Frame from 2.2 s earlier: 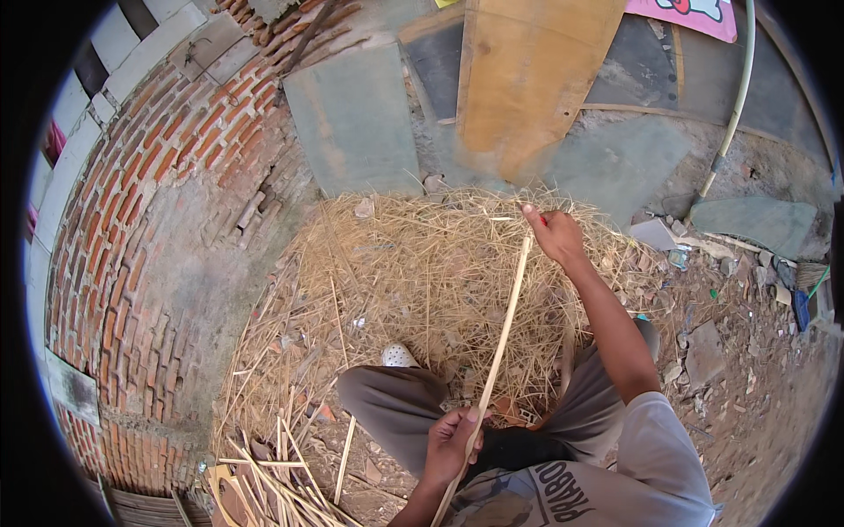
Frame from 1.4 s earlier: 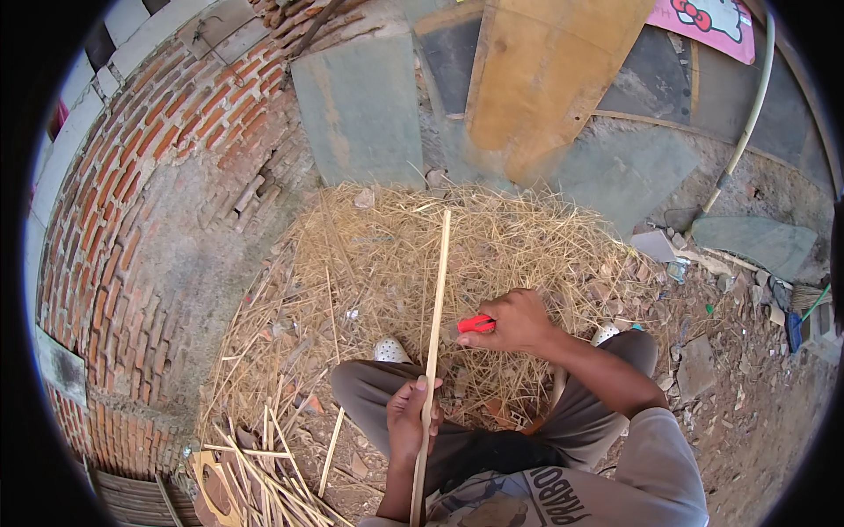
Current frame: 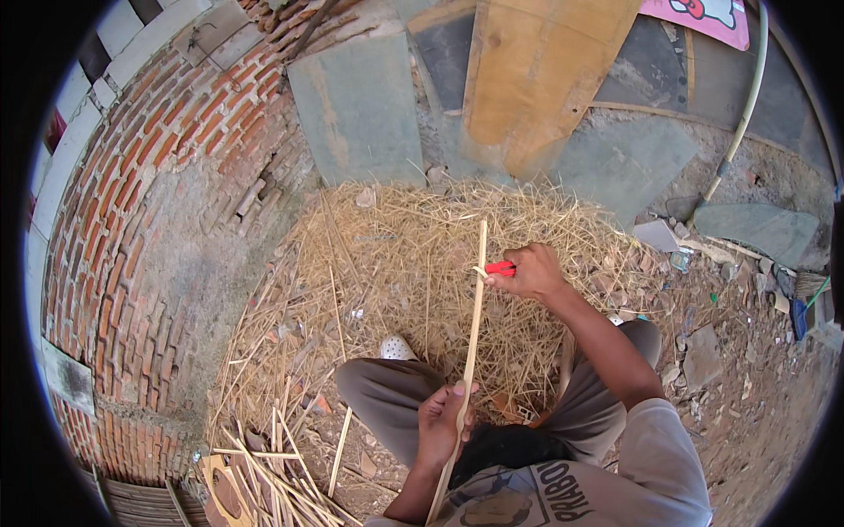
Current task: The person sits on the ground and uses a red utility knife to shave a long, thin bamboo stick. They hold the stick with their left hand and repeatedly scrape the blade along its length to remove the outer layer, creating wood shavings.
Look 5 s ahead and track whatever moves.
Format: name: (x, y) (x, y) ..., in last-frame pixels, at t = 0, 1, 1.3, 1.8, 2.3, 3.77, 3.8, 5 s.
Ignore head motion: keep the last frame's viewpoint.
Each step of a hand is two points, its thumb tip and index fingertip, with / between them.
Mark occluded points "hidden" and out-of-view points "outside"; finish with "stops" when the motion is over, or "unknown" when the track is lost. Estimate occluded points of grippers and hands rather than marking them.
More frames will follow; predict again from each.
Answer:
long thin bamboo stick: (471, 364) (451, 381) (459, 375) (465, 384) (450, 375) stops
red utility knife: (502, 269) (512, 267) (499, 284) (570, 201) (484, 319) (484, 315) (487, 310) (486, 308)
left hand: (458, 386)/(475, 388) (437, 411)/(457, 417) (444, 408)/(461, 414) (454, 432)/(466, 437) (440, 401)/(454, 407) stops
right hand: (481, 286)/(513, 273) (491, 272)/(520, 277) (479, 298)/(517, 292) (547, 193)/(567, 230) (467, 342)/(505, 317) (466, 339)/(502, 318) (467, 334)/(503, 315) (468, 328)/(501, 311)

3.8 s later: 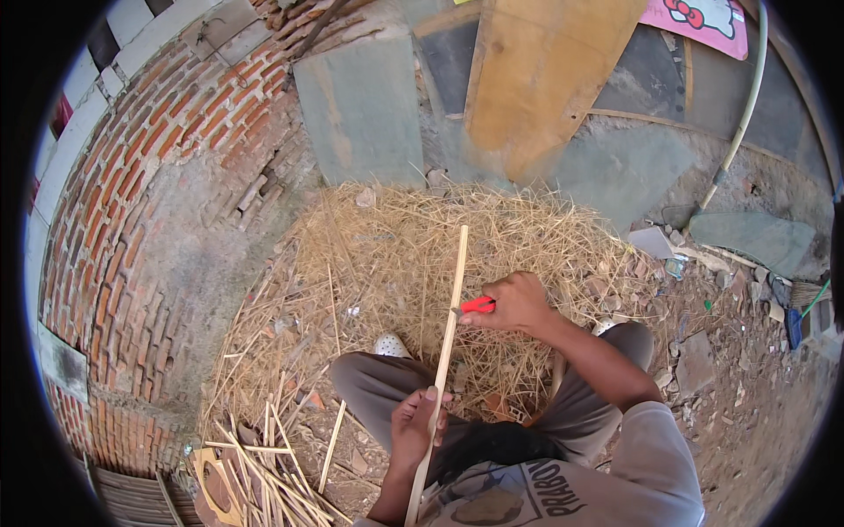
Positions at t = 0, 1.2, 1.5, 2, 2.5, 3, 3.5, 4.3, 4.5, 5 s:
long thin bamboo stick: (442, 372) (441, 366) (456, 372) (431, 362) (456, 355) (453, 365) (476, 379) (462, 358) (470, 362) (449, 362)
red utility knife: (480, 306) (479, 304) (497, 268) (501, 282) (486, 298) (482, 307) (531, 231) (497, 281) (510, 260) (488, 308)
left hand: (430, 388)/(448, 397) (431, 388)/(446, 395) (445, 402)/(456, 407) (424, 385)/(438, 388) (449, 389)/(454, 393) (448, 397)/(446, 397) (464, 417)/(464, 413) (453, 402)/(462, 399) (458, 409)/(468, 404) (437, 407)/(446, 402)
right hand: (460, 329)/(496, 312) (461, 323)/(494, 309) (478, 275)/(509, 280) (480, 293)/(511, 292) (470, 314)/(502, 302) (465, 326)/(499, 308) (513, 230)/(542, 251) (477, 298)/(507, 283) (488, 272)/(520, 271) (469, 325)/(503, 310)

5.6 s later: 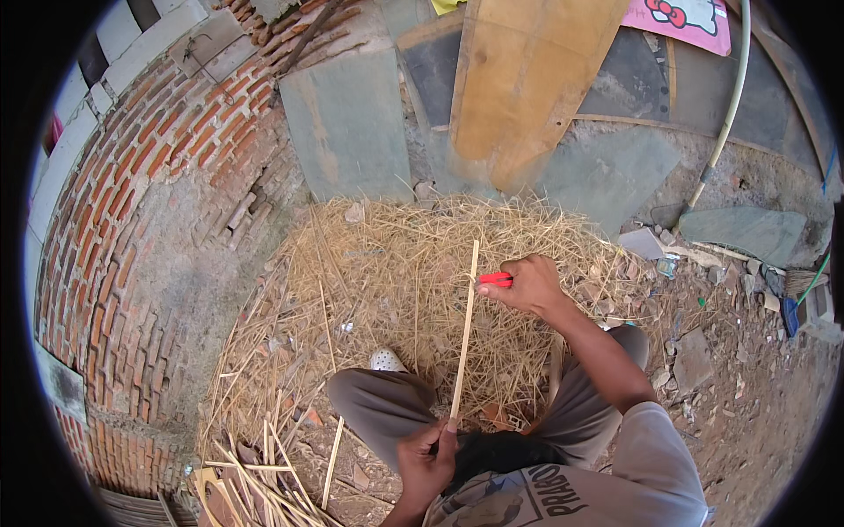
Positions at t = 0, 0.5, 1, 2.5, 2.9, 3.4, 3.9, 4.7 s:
long thin bamboo stick: (460, 377) (464, 383) (429, 385) (467, 388) (446, 382) (447, 382) (459, 385) (227, 294)
red utility knife: (497, 279) (508, 261) (477, 322) (515, 250) (493, 301) (481, 311) (502, 271) (490, 303)
left hand: (452, 426)/(455, 418) (451, 435)/(458, 430) (418, 418)/(437, 420) (453, 434)/(469, 433) (429, 427)/(446, 427) (433, 423)/(451, 425) (444, 429)/(459, 428) (242, 309)/(256, 298)
right hand: (477, 294)/(512, 287) (487, 271)/(518, 272) (459, 341)/(488, 324) (497, 251)/(527, 264) (471, 317)/(500, 306) (461, 331)/(491, 314) (480, 283)/(512, 277) (477, 309)/(496, 316)

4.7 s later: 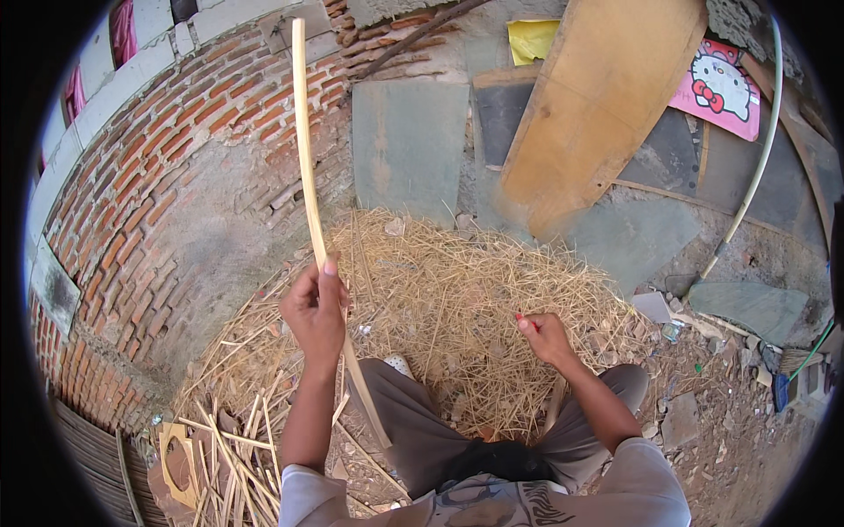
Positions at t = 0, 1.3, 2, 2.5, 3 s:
long thin bamboo stick: (318, 244) (515, 321) (457, 318) (476, 306) (485, 329)
red utility knife: (522, 320) (601, 292) (500, 301) (490, 336) (503, 316)
left hand: (332, 260)/(341, 256) (417, 390)/(406, 363) (442, 394)/(454, 402) (465, 390)/(462, 398) (472, 406)/(469, 414)
right hand: (513, 321)/(523, 334) (572, 281)/(576, 294) (478, 312)/(499, 304) (476, 350)/(508, 335) (493, 323)/(522, 316)

